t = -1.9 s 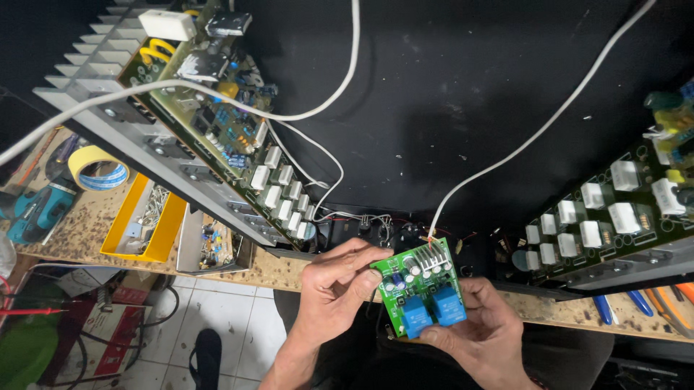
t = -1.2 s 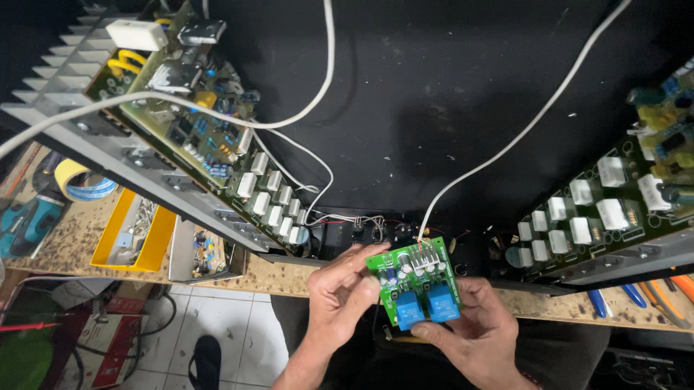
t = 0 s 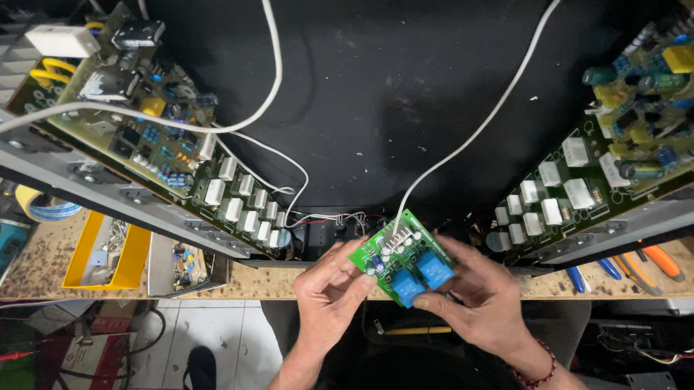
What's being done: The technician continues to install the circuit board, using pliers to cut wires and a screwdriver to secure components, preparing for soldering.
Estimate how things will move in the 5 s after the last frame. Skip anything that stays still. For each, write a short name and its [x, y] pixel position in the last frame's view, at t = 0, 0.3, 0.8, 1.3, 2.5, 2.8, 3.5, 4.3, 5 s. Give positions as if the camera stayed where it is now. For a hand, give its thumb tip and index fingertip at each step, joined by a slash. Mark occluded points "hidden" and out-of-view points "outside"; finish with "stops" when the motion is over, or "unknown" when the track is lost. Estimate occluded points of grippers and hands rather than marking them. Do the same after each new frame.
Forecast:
green circuit board with two blue relays: [402, 259] [398, 251] [393, 255] [398, 259] [402, 264] [394, 273] [382, 282] [344, 293] [335, 289]
left hand: [375, 276]/[362, 239] [376, 276]/[357, 234] [370, 273]/[354, 241] [373, 279]/[352, 246] [377, 284]/[365, 246] [372, 287]/[358, 246] [374, 282]/[353, 249] [248, 297]/[304, 224] [269, 265]/[341, 241]
right hand: [419, 303]/[437, 238] [425, 290]/[443, 225] [418, 289]/[432, 237] [417, 293]/[439, 238] [418, 307]/[441, 252] [412, 312]/[439, 268] [399, 324]/[428, 280] [359, 332]/[391, 276] [368, 346]/[371, 288]

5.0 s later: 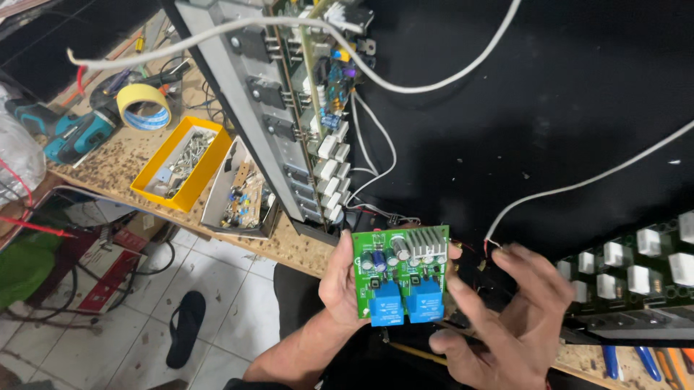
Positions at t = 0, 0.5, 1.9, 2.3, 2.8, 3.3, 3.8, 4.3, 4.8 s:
left hand: [347, 230]/[420, 233] [357, 222]/[423, 235] [355, 217]/[396, 239] [353, 216]/[387, 235] [356, 214]/[388, 235] [348, 216]/[386, 232] [357, 222]/[418, 242] [360, 222]/[427, 246] [368, 222]/[418, 243]
right hand: [439, 331]/[452, 282] [428, 347]/[431, 274] [432, 334]/[446, 268] [425, 341]/[440, 273] [422, 342]/[435, 274] [430, 336]/[438, 265] [425, 347]/[419, 275] [427, 349]/[427, 278] [424, 345]/[431, 283]

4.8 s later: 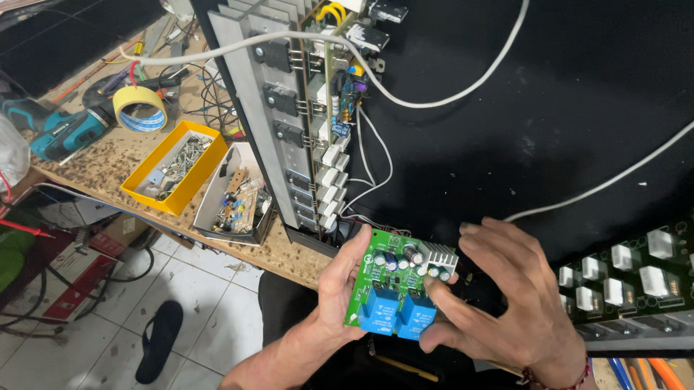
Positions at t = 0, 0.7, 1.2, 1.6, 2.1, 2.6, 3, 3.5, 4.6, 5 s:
green circuit board with two blue relays: [400, 283] [400, 284] [402, 286] [399, 283] [399, 285] [403, 286] [398, 283] [398, 283] [405, 277] [416, 267]
left hand: [366, 228]/[414, 250] [365, 228]/[415, 251] [368, 230]/[418, 252] [363, 229]/[415, 252] [364, 231]/[418, 253] [369, 233]/[420, 257] [361, 229]/[422, 254] [360, 228]/[438, 257] [364, 228]/[412, 240] [374, 238]/[433, 242]
right hand: [419, 347]/[426, 287] [420, 346]/[432, 289] [425, 351]/[429, 286] [423, 344]/[430, 286] [424, 349]/[425, 285] [428, 349]/[431, 285] [434, 341]/[443, 289] [435, 341]/[444, 288] [419, 317]/[422, 299] [435, 302]/[436, 294]

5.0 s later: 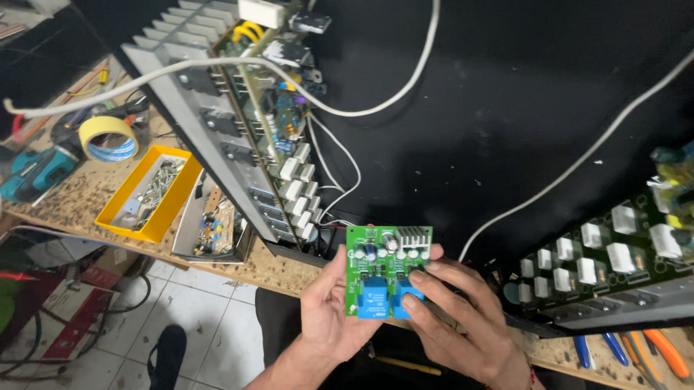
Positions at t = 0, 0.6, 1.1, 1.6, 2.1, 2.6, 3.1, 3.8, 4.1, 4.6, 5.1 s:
green circuit board with two blue relays: [388, 271] [402, 269] [455, 250] [458, 248] [458, 250] [459, 248] [461, 247] [450, 249] [450, 250] [445, 253] [455, 246]
left hand: [345, 246]/[405, 243] [354, 288]/[406, 253] [416, 320]/[409, 253] [411, 329]/[414, 267] [406, 323]/[415, 268] [418, 315]/[435, 267] [429, 293]/[446, 257] [443, 297]/[471, 281] [448, 296]/[474, 284] [450, 296]/[465, 267] [431, 282]/[417, 232]
right hand: [411, 304]/[408, 297] [404, 329]/[437, 279] [464, 301]/[464, 310] [502, 289]/[467, 251] [500, 295]/[466, 255] [507, 284]/[461, 252] [503, 281]/[468, 268] [497, 281]/[472, 288] [496, 283]/[460, 279] [487, 288]/[452, 280] [496, 288]/[464, 274]

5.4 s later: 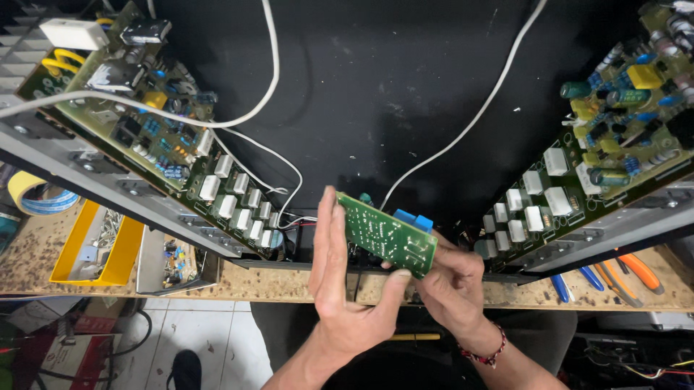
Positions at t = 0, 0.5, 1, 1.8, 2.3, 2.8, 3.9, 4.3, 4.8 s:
green circuit board with two blue relays: [387, 233] [379, 235] [369, 237] [382, 265] [376, 265] [376, 247] [380, 267] [396, 286] [370, 260]
left hand: [399, 264]/[336, 209] [397, 268]/[344, 206] [387, 266]/[334, 209] [377, 291]/[312, 240] [371, 290]/[310, 246] [369, 264]/[318, 215] [403, 315]/[355, 220] [413, 327]/[375, 234] [368, 322]/[345, 201]
right hand: [430, 278]/[406, 250] [407, 295]/[411, 236] [395, 293]/[403, 238] [442, 272]/[411, 297] [422, 275]/[415, 259] [410, 281]/[422, 246] [409, 305]/[397, 265] [433, 275]/[421, 254] [399, 308]/[398, 264]

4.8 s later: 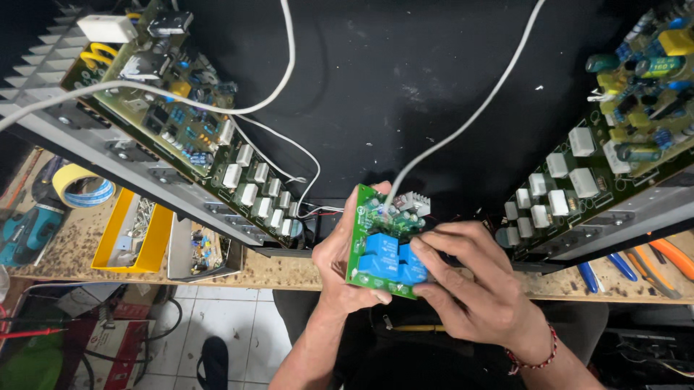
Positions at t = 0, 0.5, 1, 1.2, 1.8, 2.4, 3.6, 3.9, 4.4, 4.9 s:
green circuit board with two blue relays: [387, 243] [389, 237] [376, 231] [374, 235] [379, 235] [421, 215] [384, 249] [374, 251] [383, 248] [389, 249]
left hand: [385, 302]/[361, 186] [382, 273]/[378, 191] [339, 240]/[374, 206] [326, 246]/[377, 201] [341, 246]/[383, 211] [385, 251]/[375, 222] [356, 289]/[326, 277] [348, 291]/[317, 279] [355, 288]/[331, 275] [360, 286]/[334, 274]
right hand: [416, 290]/[414, 247] [418, 269]/[413, 233] [429, 256]/[421, 237] [427, 255]/[419, 242] [403, 272]/[408, 243] [451, 235]/[462, 208] [420, 271]/[443, 226] [411, 271]/[431, 231] [423, 248]/[429, 221] [430, 253]/[441, 226]

